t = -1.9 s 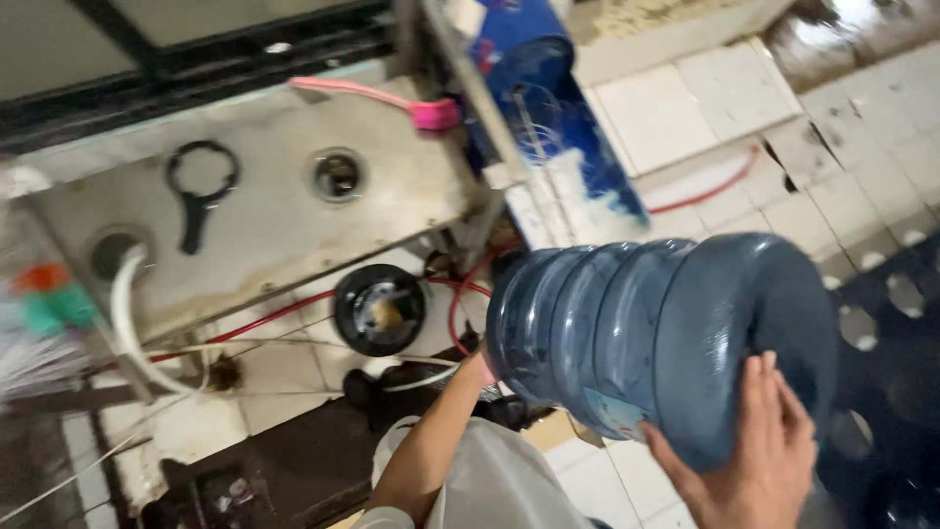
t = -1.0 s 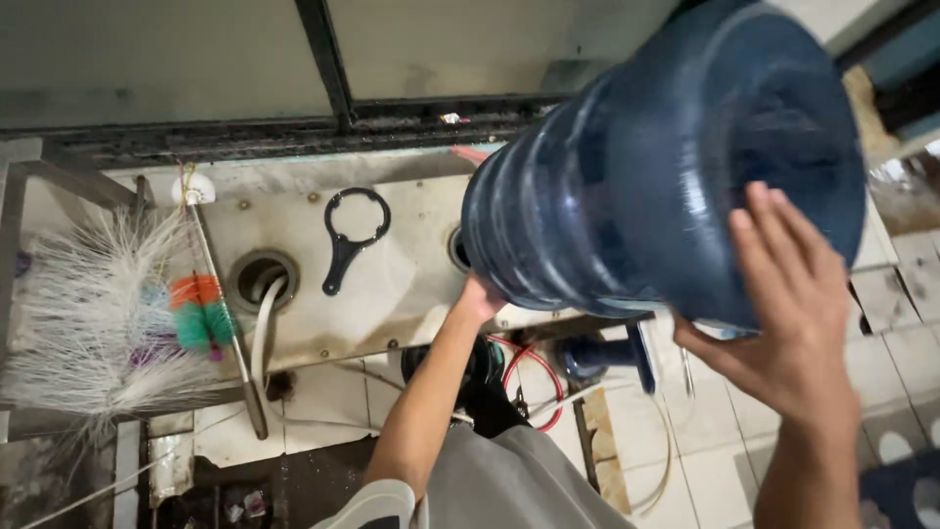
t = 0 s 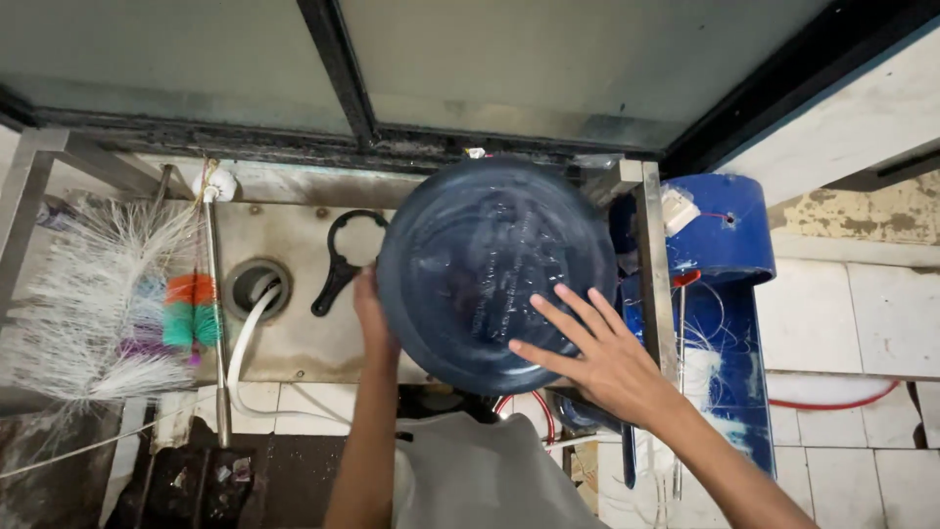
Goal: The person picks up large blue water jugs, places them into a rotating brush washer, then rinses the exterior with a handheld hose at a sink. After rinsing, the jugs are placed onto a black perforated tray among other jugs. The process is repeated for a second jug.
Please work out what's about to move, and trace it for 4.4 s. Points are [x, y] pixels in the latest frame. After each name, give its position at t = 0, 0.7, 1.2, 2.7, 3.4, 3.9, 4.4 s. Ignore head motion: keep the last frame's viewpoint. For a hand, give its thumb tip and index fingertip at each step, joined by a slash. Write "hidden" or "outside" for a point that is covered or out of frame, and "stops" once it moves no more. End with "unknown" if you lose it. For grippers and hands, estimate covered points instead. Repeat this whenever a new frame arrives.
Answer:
large blue water jug: [496, 276] [495, 263] [491, 278] [489, 279] [497, 284] [483, 287] [481, 295]
red valve lever: [686, 278] [685, 277] [675, 291] [687, 312] stops
left hand: [364, 270]/[384, 260] [427, 263]/[385, 205] [423, 272]/[389, 208] [445, 350]/[408, 294] [421, 307]/[411, 249] [472, 343]/[447, 289] [482, 337]/[442, 279]
right hand: [569, 373]/[514, 339] [708, 249]/[702, 273] [685, 281]/[676, 297] [538, 309]/[552, 268] [543, 358]/[566, 323] [552, 293]/[562, 249] [552, 279]/[563, 231]

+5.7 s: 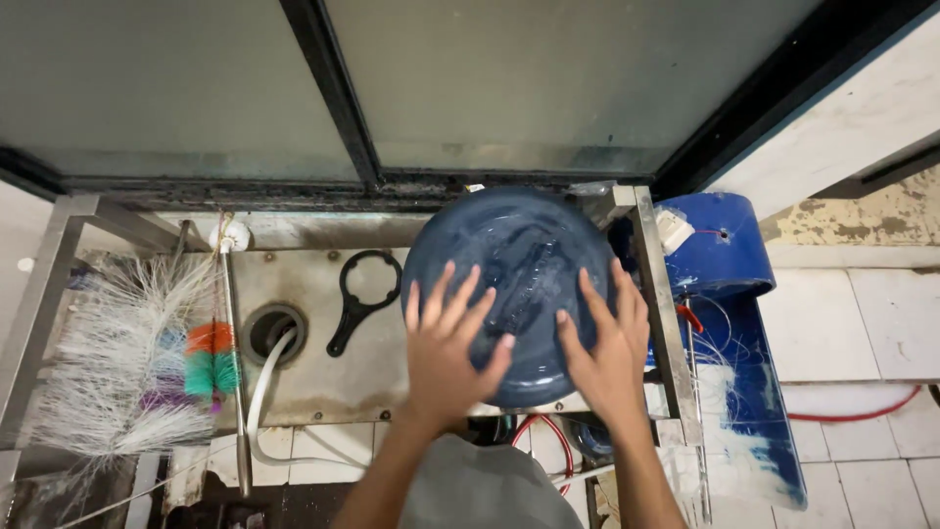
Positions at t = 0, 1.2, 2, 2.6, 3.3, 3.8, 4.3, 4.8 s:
large blue water jug: [510, 298] [519, 297] [530, 293] [530, 293] [530, 293] [549, 283] [534, 299] [543, 308]
white water hose: [266, 373] [266, 373] [266, 373] [277, 364] [341, 406] [688, 377] [723, 376] [678, 328]
red valve lever: [690, 317] [692, 315] [703, 292] [710, 302] stops
left hand: [503, 339]/[490, 290] [541, 331]/[500, 270] [426, 334]/[402, 308] [279, 379]/[275, 384] [352, 493]/[373, 476] [593, 355]/[587, 297] [600, 310]/[560, 233] [611, 351]/[611, 303]
right hand: [559, 321]/[578, 276] [698, 321]/[697, 302] [689, 292]/[709, 280] [644, 409]/[668, 403] [360, 458]/[366, 398] [738, 446]/[729, 385] [754, 403]/[743, 357] [712, 358]/[703, 317]

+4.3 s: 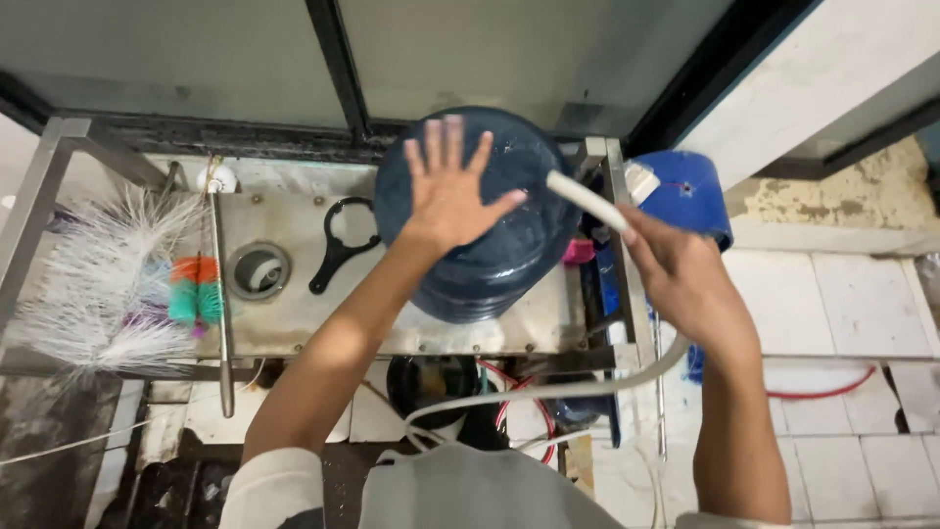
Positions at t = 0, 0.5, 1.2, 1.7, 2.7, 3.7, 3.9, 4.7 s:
white water hose: [595, 206] [564, 173] [551, 244] [548, 268] [299, 266] [217, 283] [245, 309] [225, 297]
left hand: [520, 194]/[488, 127] [529, 231]/[531, 191] [425, 265]/[375, 227] [493, 241]/[488, 195] [336, 349]/[358, 354] [214, 287]/[225, 301] [245, 312]/[240, 331] [247, 313]/[213, 308]
right hand: [621, 231]/[619, 201] [593, 202]/[591, 174] [579, 282]/[576, 248] [576, 310]/[576, 279] [302, 268]/[295, 248] [497, 424]/[515, 407] [495, 411]/[512, 397] [511, 396]/[512, 385]

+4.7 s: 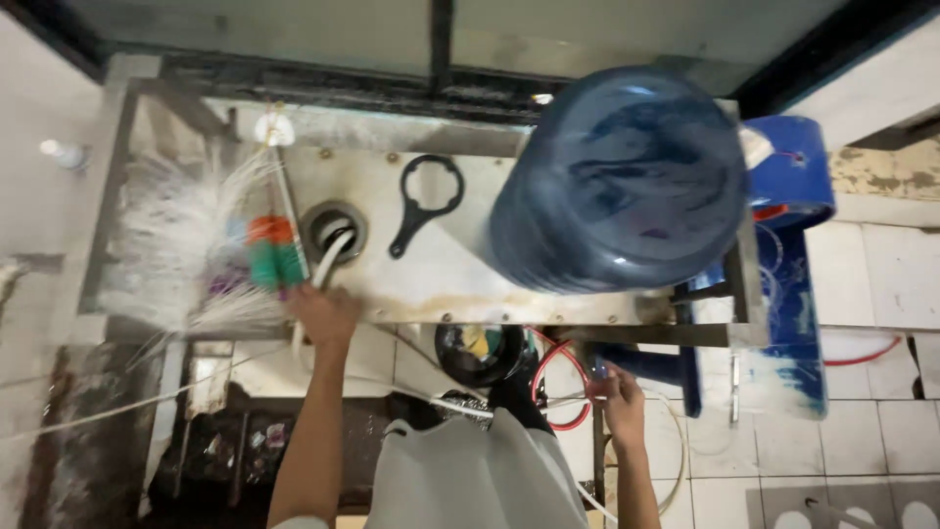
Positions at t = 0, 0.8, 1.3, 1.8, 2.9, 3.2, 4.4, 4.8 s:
large blue water jug: [620, 184] [580, 187] [738, 208] outside outside outside outside outside
white water hose: [322, 272] [347, 265] [347, 265] [347, 265] hidden hidden hidden hidden
left hand: [342, 288]/[309, 282] [508, 196]/[500, 167] [708, 215]/[688, 130] outside/[913, 497] outside outside outside outside
right hand: [610, 377]/[607, 365] [644, 214]/[626, 201] [765, 301]/[743, 273] outside outside outside outside outside

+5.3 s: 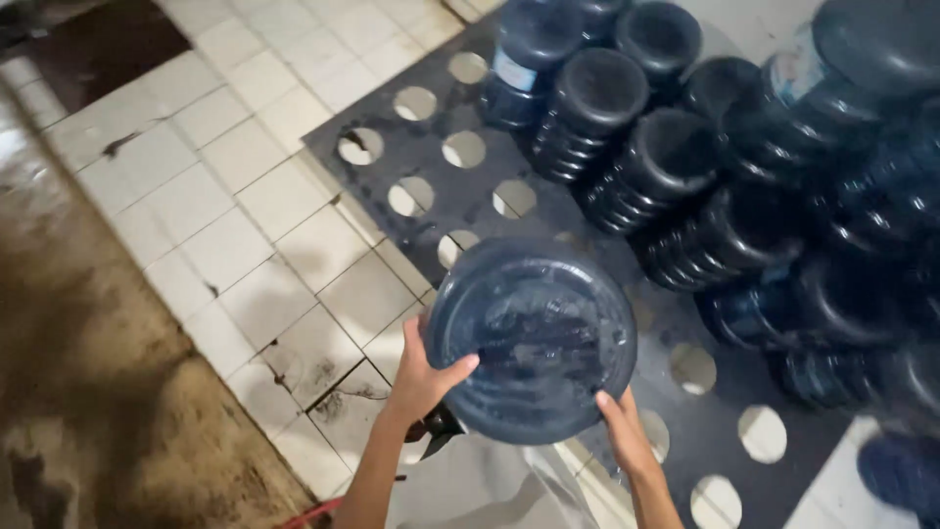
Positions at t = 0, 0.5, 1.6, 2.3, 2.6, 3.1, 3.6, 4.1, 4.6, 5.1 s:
large blue water jug: [530, 341] [709, 210] [848, 83] [850, 83] [838, 91] [800, 127] [650, 161] [638, 154] [653, 11] hidden
left hand: [473, 357]/[436, 307] [673, 187]/[641, 153] [861, 8]/[815, 11] outside [867, 11]/[820, 8] [822, 58]/[787, 41] [651, 115]/[616, 103] [627, 103]/[585, 103] [530, 153]/[525, 132] [540, 168]/[545, 167]
right hand: [601, 394]/[607, 364] [762, 286]/[782, 263] outside outside/[928, 112] outside/[918, 120] [889, 119]/[859, 157] [705, 183]/[679, 211] [709, 159]/[686, 205] [536, 291]/[543, 303] [521, 284]/[524, 296]

